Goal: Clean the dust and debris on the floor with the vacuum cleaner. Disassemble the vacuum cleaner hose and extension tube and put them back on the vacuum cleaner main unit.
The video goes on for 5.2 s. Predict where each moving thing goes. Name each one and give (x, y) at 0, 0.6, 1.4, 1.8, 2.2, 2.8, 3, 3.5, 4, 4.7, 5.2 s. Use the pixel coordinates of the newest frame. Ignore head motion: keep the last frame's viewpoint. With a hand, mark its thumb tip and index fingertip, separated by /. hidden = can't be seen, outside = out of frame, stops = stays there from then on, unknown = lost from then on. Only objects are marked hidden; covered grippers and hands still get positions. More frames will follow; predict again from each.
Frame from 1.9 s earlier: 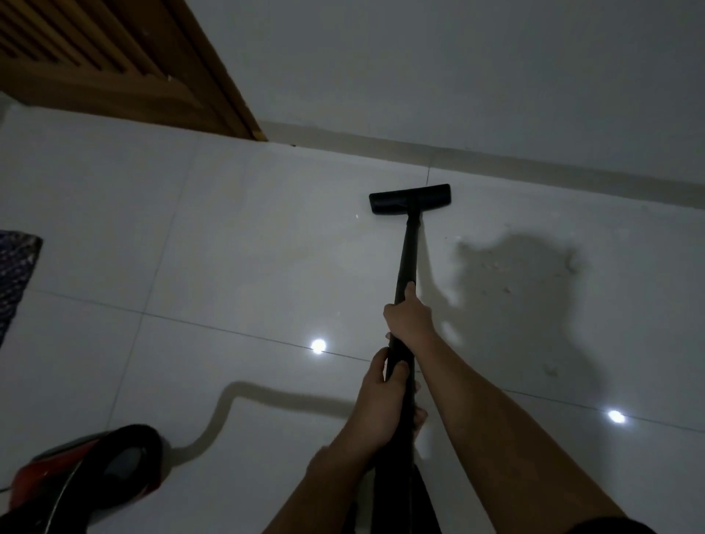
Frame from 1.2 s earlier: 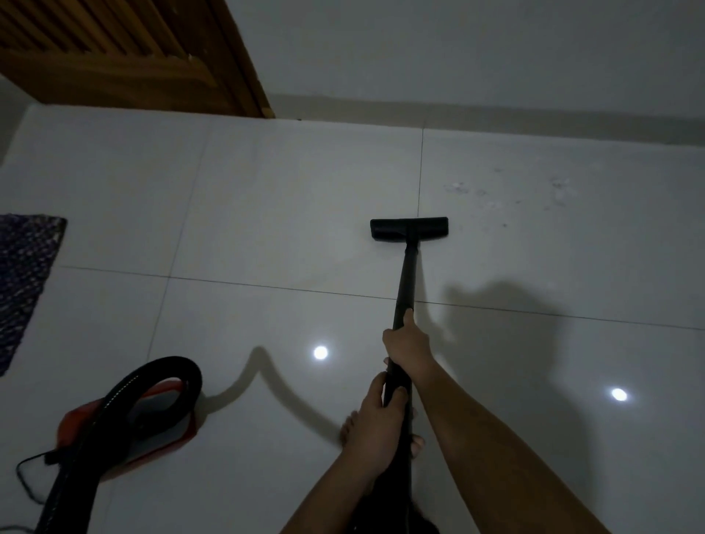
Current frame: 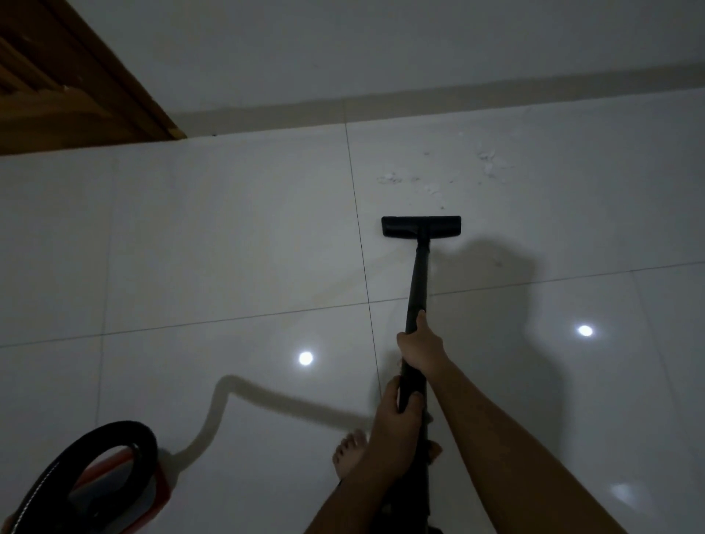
black vacuum wand with hose and floor nozzle: (418, 299) (425, 222) (531, 138) (565, 133) (553, 153) (535, 200) (514, 217) (478, 271) (493, 320) (395, 379) (349, 348)
left hand: (421, 388)/(426, 375) (439, 286)/(444, 273) (552, 178)/(554, 170) (587, 168)/(589, 162) (577, 194)/(575, 184) (554, 247)/(552, 239) (532, 269)/(528, 260) (489, 333)/(501, 329) (495, 398)/(489, 378) (412, 420)/(404, 380) (347, 362)/(342, 341)
right hand: (401, 337)/(421, 307) (412, 256)/(427, 232) (510, 170)/(523, 153) (542, 164)/(554, 148) (529, 185)/(541, 168) (514, 230)/(527, 210) (494, 246)/(508, 225) (459, 296)/(474, 276) (470, 343)/(491, 320) (401, 347)/(426, 340) (350, 364)/(341, 316)

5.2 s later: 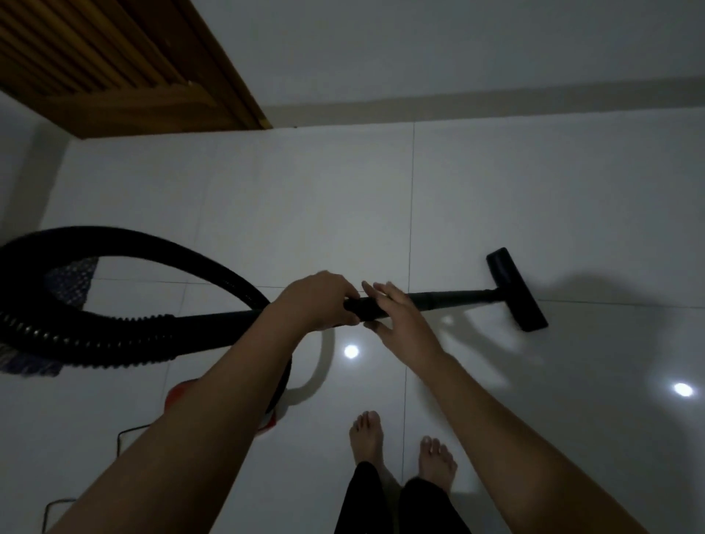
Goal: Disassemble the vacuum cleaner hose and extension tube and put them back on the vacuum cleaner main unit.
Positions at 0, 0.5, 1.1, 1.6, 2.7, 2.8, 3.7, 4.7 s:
black vacuum wand with hose and floor nozzle: (366, 308) (308, 330) (173, 381) (174, 350) (185, 343) (182, 341) (144, 354) (147, 352)
left hand: (359, 315)/(359, 300) (275, 382)/(253, 361) (118, 385)/(73, 390) (129, 355)/(86, 361) (158, 347)/(122, 344) (154, 349)/(121, 341) (157, 416)/(159, 411) (158, 416)/(164, 408)
right hand: (365, 324)/(365, 282) (331, 340)/(329, 308) (199, 383)/(191, 357) (195, 340)/(202, 314) (213, 358)/(202, 310) (212, 354)/(199, 307) (172, 366)/(145, 328) (174, 363)/(148, 327)

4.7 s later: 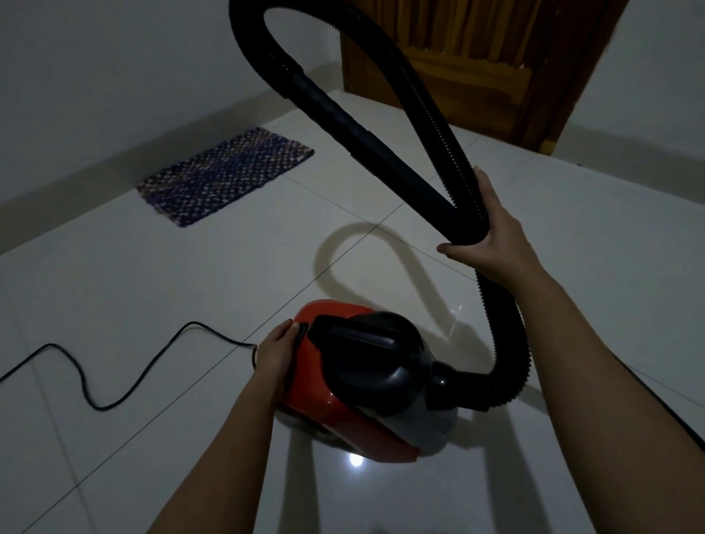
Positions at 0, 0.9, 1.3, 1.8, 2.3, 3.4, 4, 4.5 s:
black vacuum wand with hose and floor nozzle: (424, 201) (470, 128) outside outside outside outside outside outside
red and black vacuum cleaner main unit: (363, 377) (344, 369) (277, 198) (137, 3) (155, 72) (180, 143) stops
left hand: (299, 323)/(296, 324) (368, 321)/(362, 303) (265, 34)/(262, 49) outside (139, 13)/(134, 20) (174, 100)/(168, 96) stops
right hand: (436, 247)/(474, 161) (463, 165)/(514, 57) outside outside outside (171, 5)/outside outside outside

